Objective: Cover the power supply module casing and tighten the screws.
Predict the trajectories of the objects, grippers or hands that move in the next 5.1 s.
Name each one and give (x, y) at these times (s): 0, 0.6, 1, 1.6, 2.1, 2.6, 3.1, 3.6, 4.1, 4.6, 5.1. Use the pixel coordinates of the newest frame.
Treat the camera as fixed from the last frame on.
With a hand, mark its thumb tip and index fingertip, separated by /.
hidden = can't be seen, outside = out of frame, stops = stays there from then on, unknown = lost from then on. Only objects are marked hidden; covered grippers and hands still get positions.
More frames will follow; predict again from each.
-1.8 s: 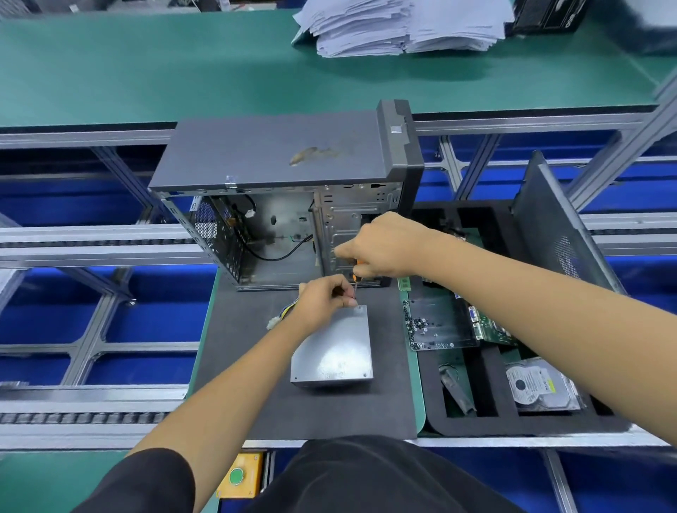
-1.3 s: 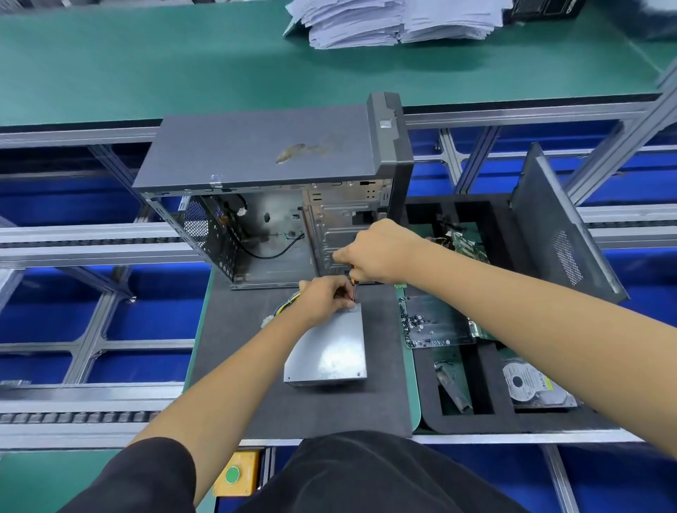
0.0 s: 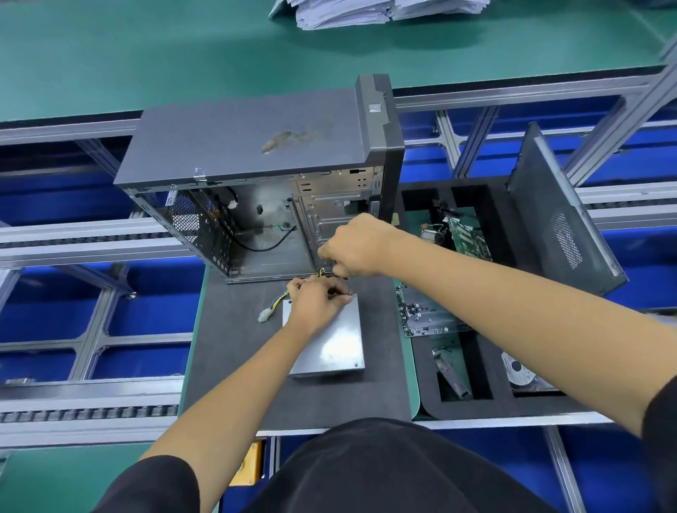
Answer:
orange and black screwdriver: hidden hidden (335, 276) hidden hidden (333, 258) (346, 259) (351, 253) (345, 258) (340, 262) (341, 269)
right hand: (338, 259)/(340, 253) (325, 260)/(324, 254) (340, 263)/(325, 264) (337, 260)/(321, 259) (330, 269)/(325, 266) (337, 262)/(331, 257) (345, 251)/(342, 247) (351, 243)/(351, 241) (345, 250)/(343, 247) (339, 256)/(338, 252) (333, 257)/(333, 254)

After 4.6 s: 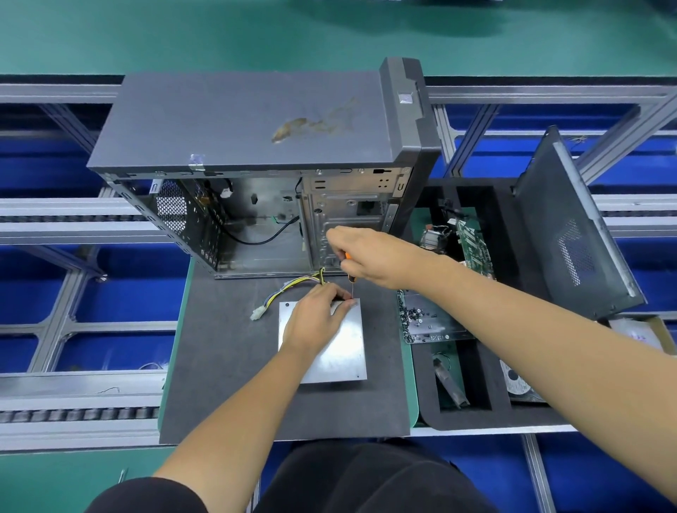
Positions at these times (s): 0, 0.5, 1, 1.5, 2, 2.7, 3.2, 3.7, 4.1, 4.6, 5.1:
orange and black screwdriver: (350, 269) (350, 276) (352, 279) (347, 270) (349, 272) hidden hidden hidden hidden hidden (350, 288)
right hand: (348, 261)/(349, 257) (342, 262)/(342, 260) (349, 262)/(347, 255) (348, 270)/(342, 264) (348, 274)/(341, 265) (346, 271)/(343, 264) (342, 277)/(335, 267) (343, 277)/(341, 269) (347, 271)/(336, 262) (348, 273)/(339, 264) (346, 284)/(324, 278)

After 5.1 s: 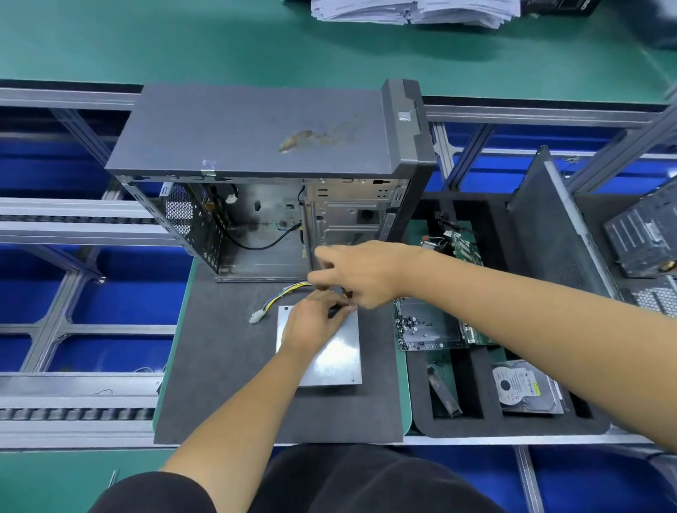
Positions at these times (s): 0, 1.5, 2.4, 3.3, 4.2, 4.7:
orange and black screwdriver: (348, 293) (346, 291) (348, 288) (349, 292) (347, 275) (346, 276)
left hand: (352, 305)/(347, 310) (352, 305)/(348, 306) (353, 306)/(347, 306) (352, 306)/(347, 307) (361, 294)/(350, 283) (359, 298)/(348, 276)
right hand: (345, 288)/(323, 282) (351, 279)/(339, 276) (345, 277)/(336, 271) (351, 280)/(337, 275) (341, 269)/(355, 267) (347, 272)/(331, 263)

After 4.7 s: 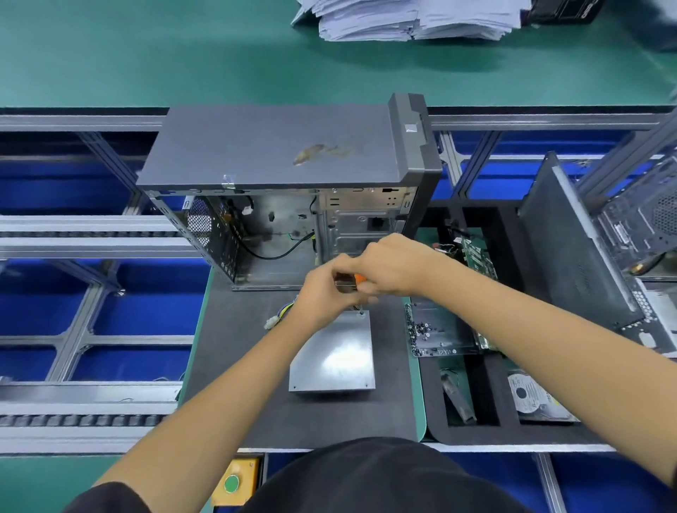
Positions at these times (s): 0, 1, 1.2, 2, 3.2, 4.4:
orange and black screwdriver: (359, 281) (352, 286) (355, 286) (366, 287) (472, 312) (468, 303)
left hand: (371, 302)/(360, 281) (364, 302)/(349, 273) (370, 309)/(351, 273) (358, 297)/(363, 285) (411, 302)/(415, 300) (422, 317)/(418, 302)
right hand: (359, 277)/(343, 269) (357, 289)/(350, 280) (356, 299)/(348, 293) (362, 288)/(360, 265) (477, 308)/(481, 306) (469, 300)/(474, 295)

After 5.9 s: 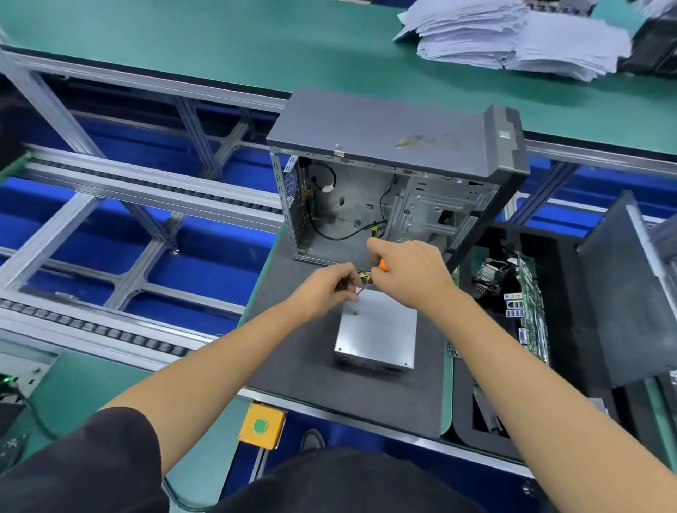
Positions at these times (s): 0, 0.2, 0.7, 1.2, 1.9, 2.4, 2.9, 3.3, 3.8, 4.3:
orange and black screwdriver: (379, 270) (378, 267) (376, 265) (369, 270) (355, 307) (344, 321) (340, 320) (337, 318) (337, 318) (331, 320)
left hand: (353, 299)/(355, 289) (352, 299)/(352, 291) (351, 303)/(351, 296) (347, 308)/(349, 303) (348, 342)/(348, 329) (344, 355)/(336, 337) (343, 352)/(336, 334) (343, 352)/(336, 334) (341, 352)/(336, 334) (340, 352)/(335, 322)
right hand: (381, 266)/(383, 264) (379, 265)/(381, 262) (376, 263)/(378, 261) (371, 267)/(372, 265) (354, 306)/(359, 302) (344, 315)/(346, 313) (333, 316)/(342, 313) (334, 315)/(336, 308) (334, 314)/(336, 308) (332, 323)/(334, 314)

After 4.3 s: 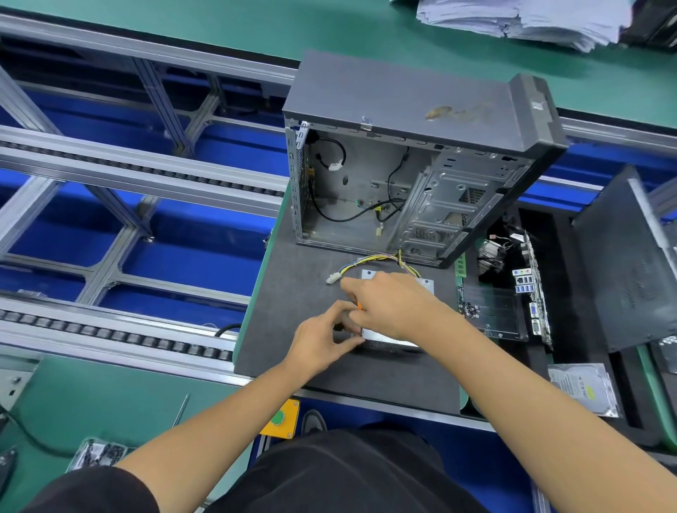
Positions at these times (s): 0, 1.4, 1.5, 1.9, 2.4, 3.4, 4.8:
orange and black screwdriver: (360, 308) (364, 314) (364, 315) hidden hidden (363, 322) hidden
left hand: (363, 339)/(357, 309) (364, 337)/(355, 330) stops
right hand: (361, 311)/(363, 302) (373, 301)/(351, 299) (369, 303)/(355, 302) (355, 308)/(360, 300) (358, 310)/(364, 305) (363, 314)/(353, 313) (366, 312)/(355, 316)

